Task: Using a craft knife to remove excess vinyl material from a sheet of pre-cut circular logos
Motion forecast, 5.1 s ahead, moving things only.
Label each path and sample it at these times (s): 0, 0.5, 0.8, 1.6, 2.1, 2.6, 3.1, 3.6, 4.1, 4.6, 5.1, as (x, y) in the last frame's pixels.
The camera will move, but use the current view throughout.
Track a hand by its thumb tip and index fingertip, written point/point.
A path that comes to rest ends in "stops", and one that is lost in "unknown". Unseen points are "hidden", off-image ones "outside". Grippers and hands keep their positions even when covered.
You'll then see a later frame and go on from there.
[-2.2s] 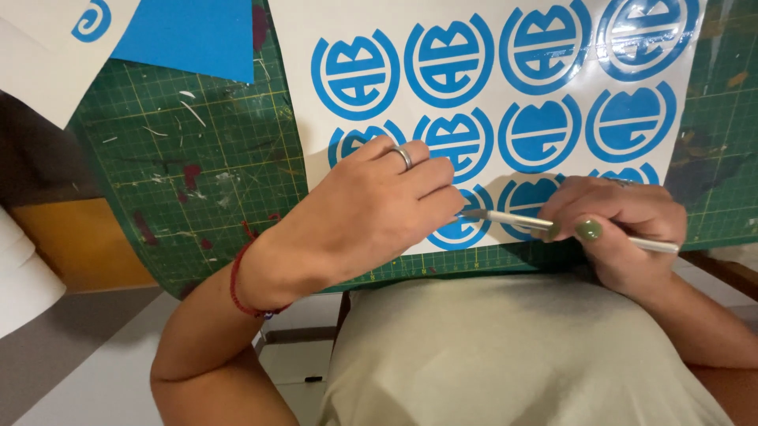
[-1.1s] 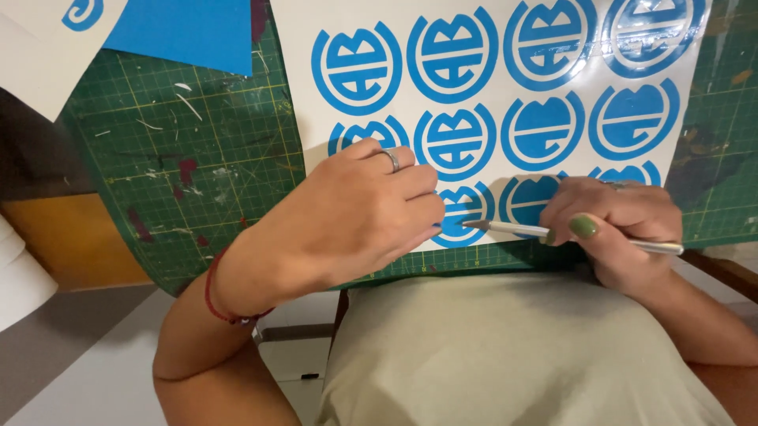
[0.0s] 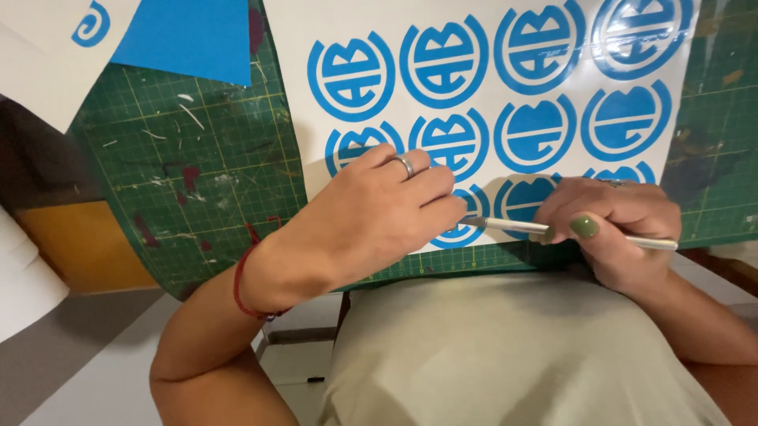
silver craft knife: (568, 233) (667, 188) (662, 168) (663, 176) (659, 178) (659, 187) (640, 181) (638, 179) (648, 177) (645, 202) (641, 199)
small blue vinyl scraps: hidden hidden hidden hidden hidden (551, 148) (521, 132) (527, 137) (533, 144) hidden hidden
left hand: (433, 187)/(429, 211) (446, 217)/(443, 209) (441, 222)/(452, 206) (536, 136)/(560, 120) (545, 130)/(584, 112) (541, 144)/(588, 119) (518, 126)/(517, 117) (515, 120)/(515, 126) (524, 137)/(536, 127) (508, 152)/(514, 141) (500, 147)/(501, 156)
right hand: (574, 214)/(554, 236) (684, 171)/(645, 186) (686, 152)/(646, 168) (684, 154)/(650, 179) (671, 158)/(632, 176) (696, 176)/(656, 189) (662, 159)/(623, 180) (651, 157)/(619, 176) (671, 161)/(634, 177) (660, 180)/(630, 199) (651, 176)/(621, 195)

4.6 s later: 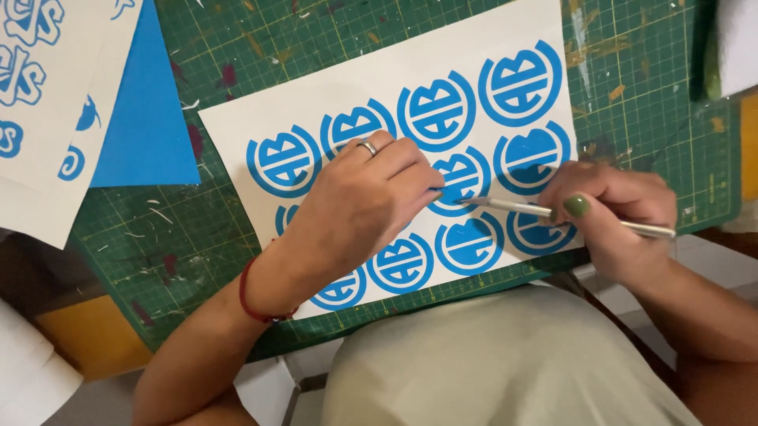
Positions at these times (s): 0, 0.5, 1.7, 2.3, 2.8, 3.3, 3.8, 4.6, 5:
silver craft knife: (566, 217) (560, 215) (599, 237) (588, 236) (581, 238) (590, 237) (585, 239) (570, 244) (567, 245)
left hand: (433, 192)/(433, 183) (423, 190)/(426, 198) (439, 222)/(437, 234) (444, 231)/(456, 229) (447, 234)/(461, 228) (449, 223)/(457, 228) (465, 199)/(464, 216) (426, 215)/(418, 238) (436, 220)/(434, 228)
right hand: (570, 196)/(556, 214) (561, 194)/(545, 212) (597, 215)/(584, 238) (581, 220)/(576, 240) (573, 228)/(565, 242) (594, 211)/(577, 238) (582, 223)/(570, 243) (571, 225)/(564, 244) (565, 229)/(559, 246)

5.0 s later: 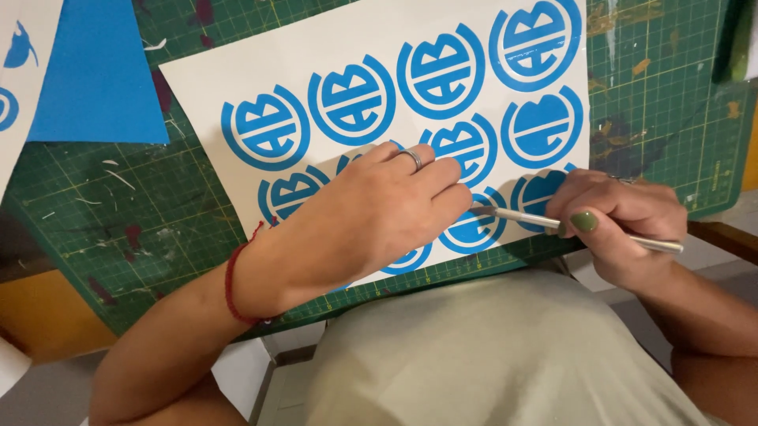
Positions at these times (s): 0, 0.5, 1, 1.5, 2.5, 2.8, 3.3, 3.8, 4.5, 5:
silver craft knife: (574, 227) (569, 230) (585, 230) (584, 238) (593, 231) (652, 214) (697, 140) (680, 138) (669, 137) (666, 139)
left hand: (442, 196)/(438, 205) (459, 187)/(454, 194) (454, 199)/(438, 214) (437, 203)/(430, 220) (461, 200)/(449, 220) (475, 207)/(450, 218) (484, 148)/(485, 160) (525, 94)/(552, 84) (522, 112)/(544, 104) (500, 118)/(530, 103)
right hand: (575, 210)/(564, 228) (561, 219)/(554, 236) (597, 211)/(582, 231) (580, 214)/(573, 241) (605, 209)/(588, 233) (680, 189)/(648, 218) (723, 107)/(687, 139) (700, 109)/(666, 139) (683, 112)/(653, 139) (676, 116)/(647, 141)

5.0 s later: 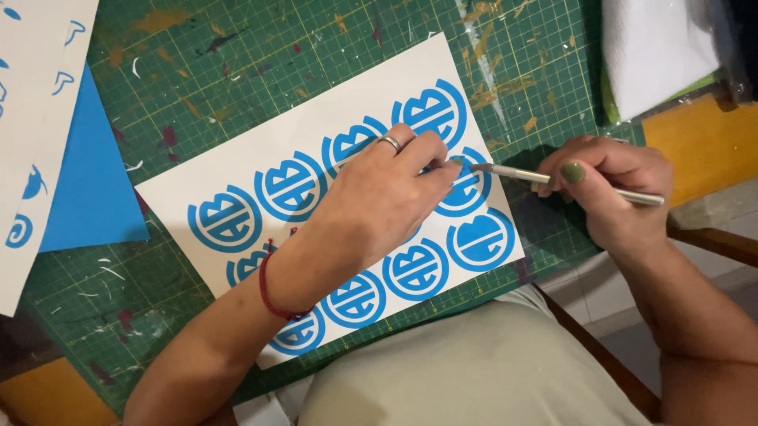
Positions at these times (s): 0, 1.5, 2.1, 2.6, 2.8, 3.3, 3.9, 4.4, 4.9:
silver craft knife: (566, 182) (546, 192) (544, 194) (550, 191) (572, 197) (562, 210) (558, 211) (591, 212) (598, 230)
small blue vinyl scraps: hidden (436, 165) (442, 167) (447, 167) (445, 173) (446, 191) (458, 188) (464, 202) (469, 230)
left hand: (428, 180)/(450, 165) (434, 170)/(437, 157) (436, 171)/(440, 155) (443, 170)/(450, 159) (447, 177)/(449, 166) (443, 192)/(448, 183) (453, 187)/(449, 171) (457, 191)/(464, 191) (462, 217)/(453, 217)
right hand: (566, 164)/(554, 184) (554, 171)/(540, 194) (544, 175)/(530, 191) (558, 176)/(540, 194) (585, 174)/(567, 198) (567, 190)/(560, 211) (560, 193)/(554, 216) (608, 194)/(590, 212) (598, 206)/(588, 232)

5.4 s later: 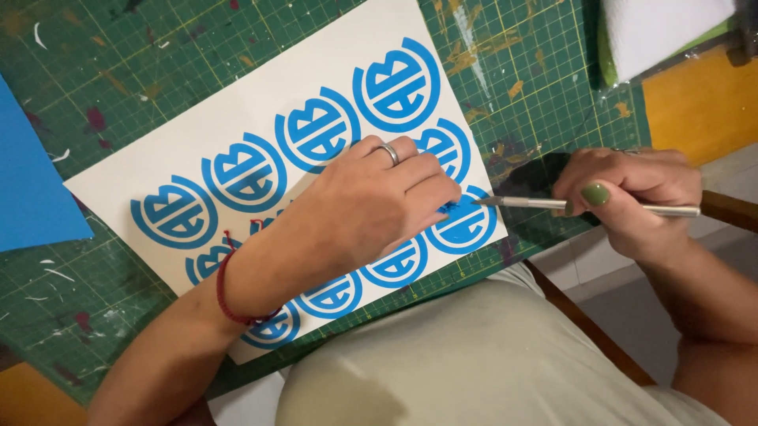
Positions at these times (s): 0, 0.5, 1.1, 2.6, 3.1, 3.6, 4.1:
silver craft knife: (585, 206) (583, 205) (580, 204) (556, 222) (582, 223) (576, 229) (574, 232)
small blue vinyl scraps: (447, 208) (458, 203) (468, 203) (456, 212) (448, 217) (457, 234) hidden
left hand: (442, 200)/(445, 195) (449, 184)/(444, 190) (461, 181)/(456, 187) (418, 190)/(438, 193) (443, 212)/(435, 205) (454, 209)/(432, 215) (433, 198)/(448, 215)
right hand: (584, 184)/(574, 206) (583, 182)/(572, 204) (581, 186)/(572, 205) (552, 205)/(545, 223) (591, 194)/(574, 228) (578, 204)/(563, 232) (566, 206)/(554, 234)

